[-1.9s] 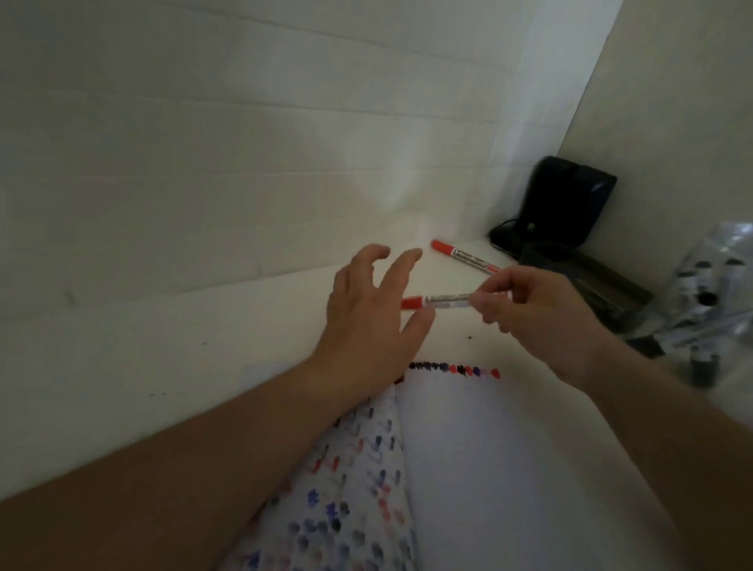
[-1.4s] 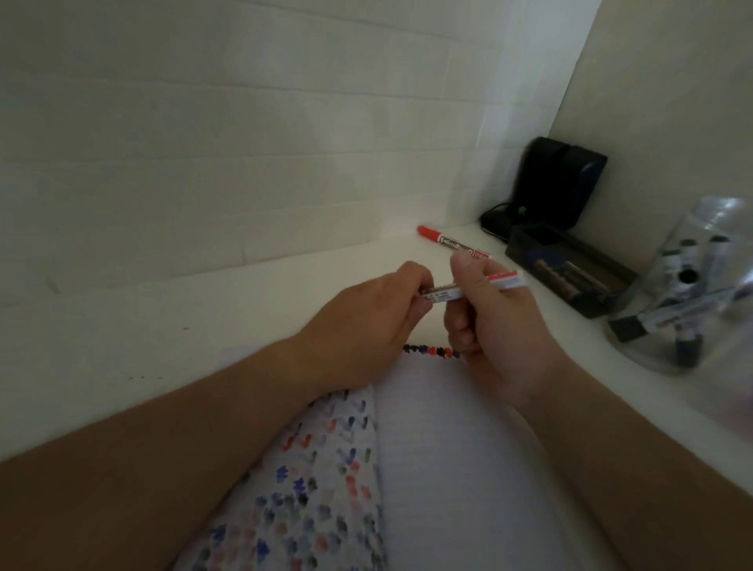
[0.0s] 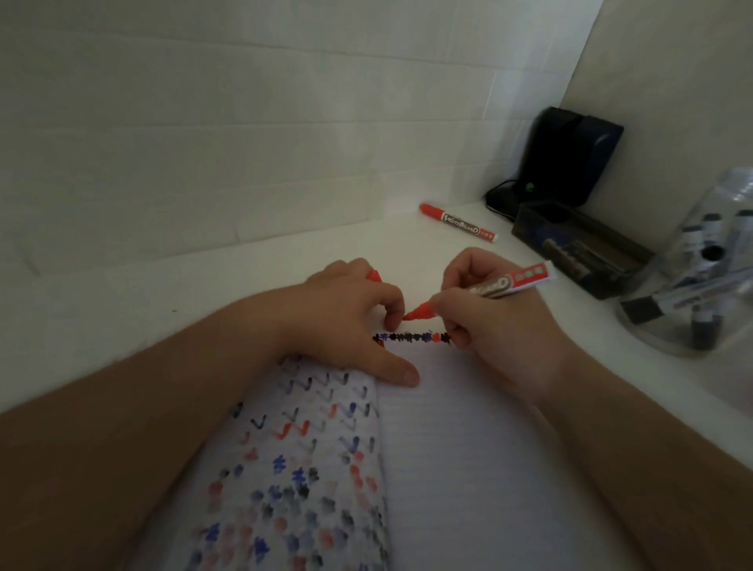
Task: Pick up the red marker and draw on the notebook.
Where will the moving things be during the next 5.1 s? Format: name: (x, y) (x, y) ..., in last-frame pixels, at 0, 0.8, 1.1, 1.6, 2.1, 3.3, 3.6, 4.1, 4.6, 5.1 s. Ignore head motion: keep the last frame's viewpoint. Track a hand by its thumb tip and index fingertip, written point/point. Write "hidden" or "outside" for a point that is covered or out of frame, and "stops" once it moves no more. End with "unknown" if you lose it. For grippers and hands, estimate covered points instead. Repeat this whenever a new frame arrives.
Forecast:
red marker: (485, 290) (454, 301) (453, 303) (459, 300) (506, 270) (438, 264) (432, 258) outside outside hidden
left hand: (418, 378)/(396, 330) (418, 381)/(385, 337) (418, 381)/(387, 336) (418, 379)/(387, 336) (389, 270)/(373, 251) (390, 237)/(400, 260) (396, 232)/(398, 251) outside (726, 403)/(738, 385) (408, 289)/(420, 290)
right hand: (433, 304)/(449, 299) (412, 317)/(432, 321) (409, 321)/(430, 325) (415, 315)/(434, 321) (459, 256)/(488, 267) (456, 258)/(444, 269) (449, 250)/(447, 261) outside outside (479, 245)/(480, 216)

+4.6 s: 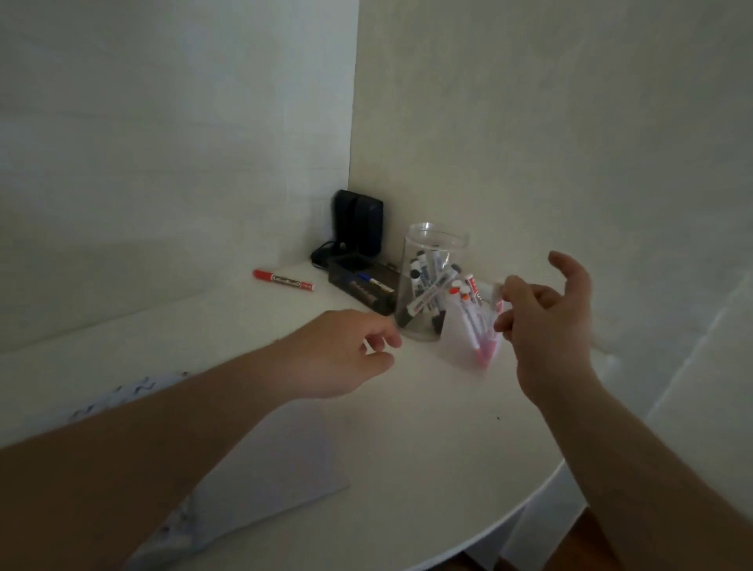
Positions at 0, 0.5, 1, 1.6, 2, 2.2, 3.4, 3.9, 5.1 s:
red marker: (284, 280) (284, 280) (255, 297) (240, 326) (269, 314) (270, 332) (264, 346) (270, 342) (258, 320)
left hand: (395, 355)/(403, 344) (222, 338)/(232, 337) (216, 333)/(223, 306) (222, 334)/(241, 316) (210, 340)/(210, 325) (210, 378)/(198, 364) (213, 398)/(203, 376) (215, 400)/(204, 377) (200, 337)/(208, 313)
right hand: (515, 278)/(543, 256) (283, 295)/(282, 275) (270, 299)/(268, 294) (225, 300)/(230, 320) (261, 302)/(240, 302) (237, 337)/(233, 345) (228, 362)/(246, 363) (237, 358)/(250, 360) (263, 310)/(252, 317)

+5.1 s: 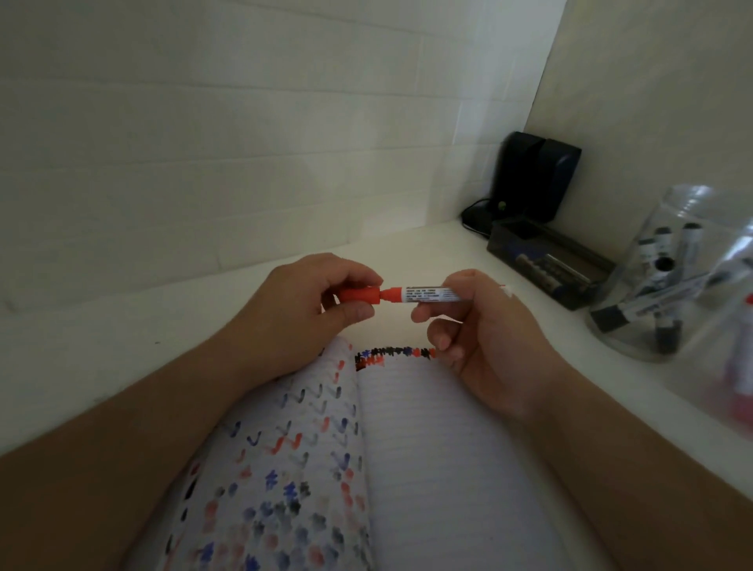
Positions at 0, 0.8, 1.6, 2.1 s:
red marker: (433, 294) (409, 300) outside outside
left hand: (369, 306)/(382, 278) (369, 292)/(370, 302) (721, 423)/(727, 382) (743, 467)/(737, 437)
right hand: (446, 285)/(434, 292) (421, 302)/(413, 305) outside outside

